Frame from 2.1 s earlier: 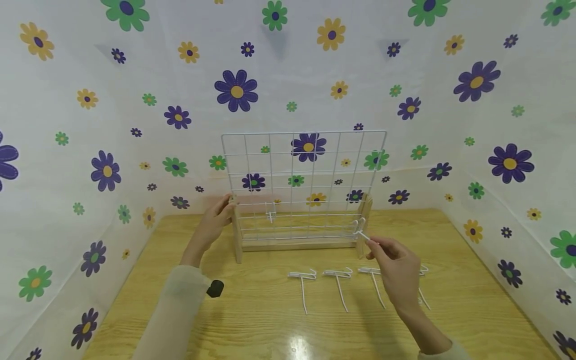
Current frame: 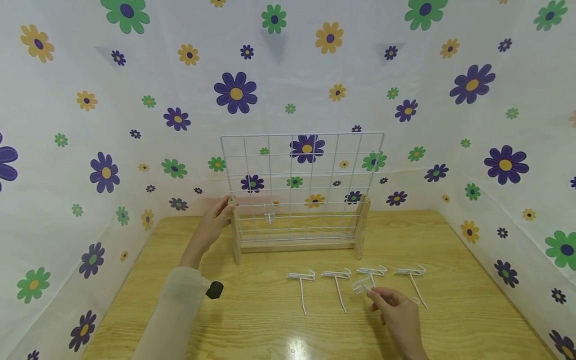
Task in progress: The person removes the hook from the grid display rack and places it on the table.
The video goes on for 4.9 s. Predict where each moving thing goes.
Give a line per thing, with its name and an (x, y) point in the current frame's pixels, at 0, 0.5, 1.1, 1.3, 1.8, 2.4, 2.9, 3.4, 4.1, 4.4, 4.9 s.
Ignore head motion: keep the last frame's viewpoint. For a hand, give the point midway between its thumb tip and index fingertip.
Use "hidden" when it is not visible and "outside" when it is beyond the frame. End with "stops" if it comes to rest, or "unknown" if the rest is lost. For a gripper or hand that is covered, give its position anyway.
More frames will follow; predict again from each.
short white wire hook: (364, 288) (361, 296) (360, 298) (360, 298) (360, 299) (361, 301) stops
right hand: (368, 288) (364, 295) (364, 300) (365, 302) (365, 308) (367, 317) (367, 320) (366, 320) (364, 311) (358, 298) (340, 272)

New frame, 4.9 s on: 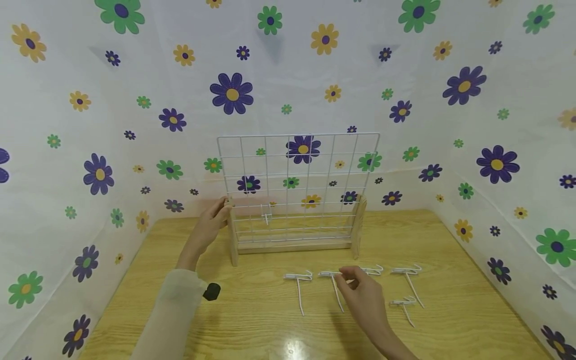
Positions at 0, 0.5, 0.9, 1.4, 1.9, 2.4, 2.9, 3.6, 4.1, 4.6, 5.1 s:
short white wire hook: (266, 215) (266, 215) (266, 215) (266, 215) (266, 215) (267, 214) (269, 210) (273, 206) (276, 204) (289, 204) (302, 208)
right hand: (337, 272) (315, 250) (293, 236) (277, 229) (269, 223) (267, 221) (273, 214) (278, 211) (284, 211) (295, 211) (309, 217)

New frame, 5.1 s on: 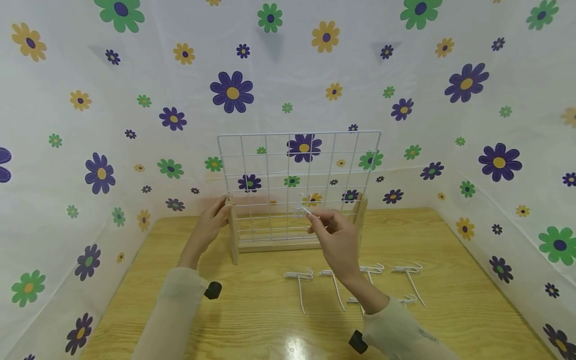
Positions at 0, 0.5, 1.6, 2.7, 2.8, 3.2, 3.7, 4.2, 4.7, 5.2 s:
short white wire hook: (302, 207) (317, 220) (325, 254) (320, 286) (320, 288) (321, 292) (321, 294) (321, 296) stops
right hand: (310, 216) (324, 229) (331, 262) (325, 288) (325, 290) (325, 295) (325, 296) (326, 306) (326, 314) (326, 317)

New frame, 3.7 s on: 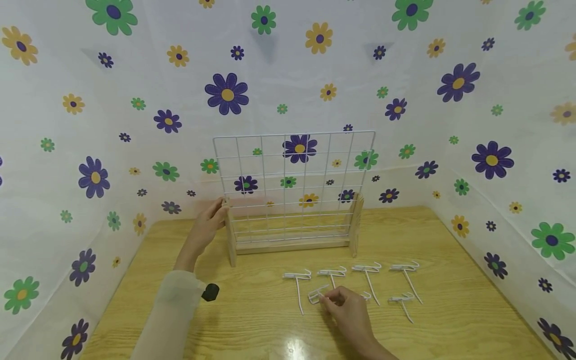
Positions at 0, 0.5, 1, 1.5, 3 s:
right hand: (322, 296) (324, 306) (324, 314) (324, 317) (327, 295)

